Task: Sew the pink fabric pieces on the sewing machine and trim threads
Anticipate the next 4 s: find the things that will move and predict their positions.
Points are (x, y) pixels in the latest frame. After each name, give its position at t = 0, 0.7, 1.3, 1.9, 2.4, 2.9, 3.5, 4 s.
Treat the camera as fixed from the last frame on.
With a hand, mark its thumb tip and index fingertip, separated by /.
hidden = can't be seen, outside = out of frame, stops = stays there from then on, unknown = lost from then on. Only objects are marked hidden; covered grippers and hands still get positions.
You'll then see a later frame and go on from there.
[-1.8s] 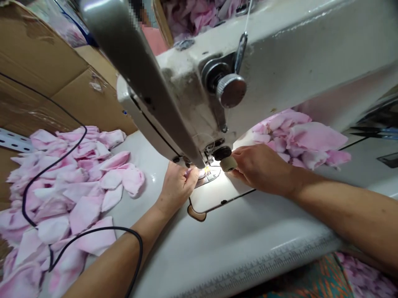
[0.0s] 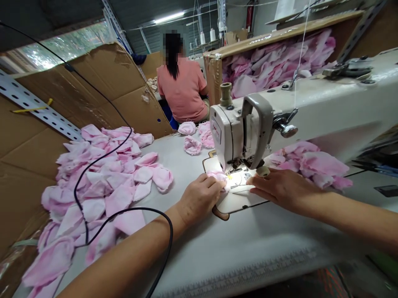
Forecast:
gathered pink fabric piece: (219, 180) (219, 185) (216, 181) (222, 184) (223, 181) (223, 180) (231, 181) (227, 184)
metal tweezers: (244, 188) (244, 191) (259, 203) (254, 197) (240, 184) (238, 195) (241, 189) (243, 185)
left hand: (222, 191)/(226, 188) (217, 174)/(222, 172) (207, 153)/(208, 158) (221, 184)/(225, 184) (216, 183)/(225, 179) (220, 182)/(220, 185) (235, 187)/(231, 192) (235, 189)/(227, 191)
right hand: (254, 186)/(253, 186) (254, 191)/(253, 190) (271, 206)/(266, 203) (265, 199)/(260, 194) (249, 185)/(249, 184) (246, 197)/(246, 194) (243, 192)/(245, 196) (252, 181)/(255, 190)

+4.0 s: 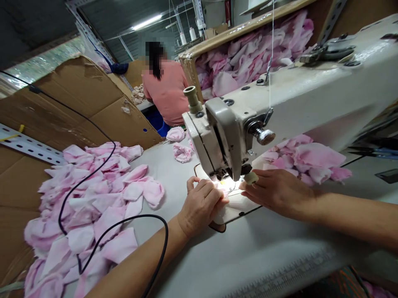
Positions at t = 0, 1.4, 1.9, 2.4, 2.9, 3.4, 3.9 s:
gathered pink fabric piece: (220, 194) (222, 195) (216, 188) (215, 189) (214, 190) (214, 190) (211, 191)
metal tweezers: (237, 192) (236, 196) (239, 196) (233, 193) (228, 190) stops
left hand: (229, 200)/(221, 201) (224, 203)/(229, 197) (229, 211)/(229, 197) (229, 207)/(228, 192) (215, 191)/(217, 192) (216, 190)/(217, 192) (214, 189)/(213, 191)
right hand: (246, 187)/(251, 195) (244, 191)/(250, 196) (245, 189)/(251, 196) (245, 182)/(251, 187) (245, 179)/(255, 187) (241, 184)/(247, 188) (239, 185)/(245, 190)

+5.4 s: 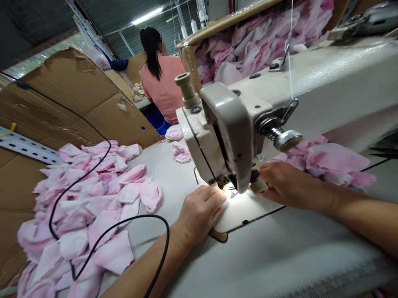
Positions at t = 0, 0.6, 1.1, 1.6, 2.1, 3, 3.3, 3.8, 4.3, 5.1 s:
gathered pink fabric piece: (223, 201) (219, 192) (205, 186) (207, 186) (218, 197) (221, 195) (220, 192) (219, 192) (221, 197) (224, 195)
left hand: (223, 200)/(227, 200) (221, 205)/(231, 200) (218, 203)/(228, 197) (219, 204)/(230, 195) (211, 198)/(217, 201) (222, 205)/(224, 199) (218, 201)/(222, 200) (222, 203)/(225, 206) (218, 197)/(219, 198) (220, 202)/(226, 205)

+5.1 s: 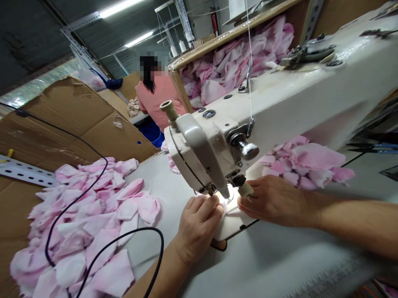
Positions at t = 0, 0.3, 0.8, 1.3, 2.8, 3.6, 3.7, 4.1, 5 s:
gathered pink fabric piece: (221, 203) (221, 204) (219, 205) (216, 206) (213, 198) (209, 197) (210, 197) (207, 193) (211, 196)
metal tweezers: (234, 209) (234, 209) (232, 203) (230, 201) hidden hidden hidden hidden (236, 200)
left hand: (217, 210)/(223, 213) (222, 219)/(225, 205) (218, 217)/(223, 203) (215, 201)/(218, 207) (220, 221)/(228, 204) (222, 217)/(227, 205) (222, 216)/(228, 205) (240, 237)/(227, 203) (219, 209)/(223, 206)
right hand: (242, 202)/(252, 209) (242, 201)/(251, 208) (240, 199)/(248, 206) (241, 193)/(250, 200) (248, 188)/(256, 198) (249, 187)/(253, 196) (250, 188)/(254, 196) (250, 184)/(250, 191) (245, 195)/(252, 197)

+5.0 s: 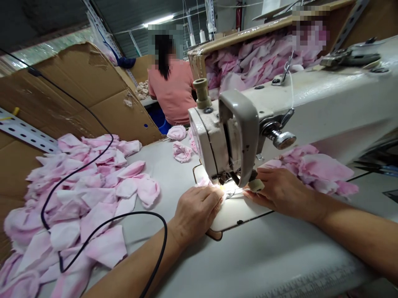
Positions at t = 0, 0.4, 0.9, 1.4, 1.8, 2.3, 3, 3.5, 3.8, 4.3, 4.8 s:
gathered pink fabric piece: (213, 186) (217, 190) (212, 187) (210, 185) (213, 188) (218, 196) (218, 195) (220, 195) stops
right hand: (247, 191)/(253, 194) (242, 195)/(251, 204) (244, 196)/(254, 205) (245, 192)/(249, 198) (245, 190)/(250, 196) (247, 191)/(252, 195) (242, 195)/(248, 201) (244, 195)/(254, 203) (244, 194)/(251, 202) (245, 194)/(252, 202) (245, 190)/(251, 196)

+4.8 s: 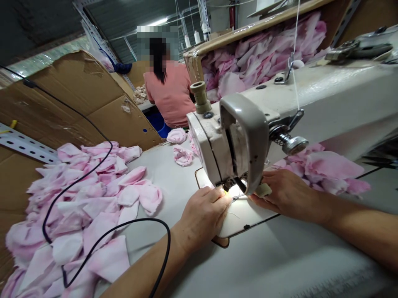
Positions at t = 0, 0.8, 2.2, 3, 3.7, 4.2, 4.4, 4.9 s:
gathered pink fabric piece: (225, 197) (223, 200) (220, 198) (218, 192) (219, 199) stops
metal tweezers: (242, 196) (239, 198) hidden (254, 226) (283, 203) (279, 254) (274, 244) (273, 243)
small pink fabric scrap: hidden hidden hidden hidden (267, 208) (253, 260) (248, 253) (250, 257)
left hand: (228, 205)/(232, 204) (226, 207)/(227, 203) (220, 196)/(222, 201) (229, 206)/(238, 208) (245, 245)/(256, 249) (243, 245)/(251, 227) (239, 245)/(252, 228) (254, 267)/(250, 245)

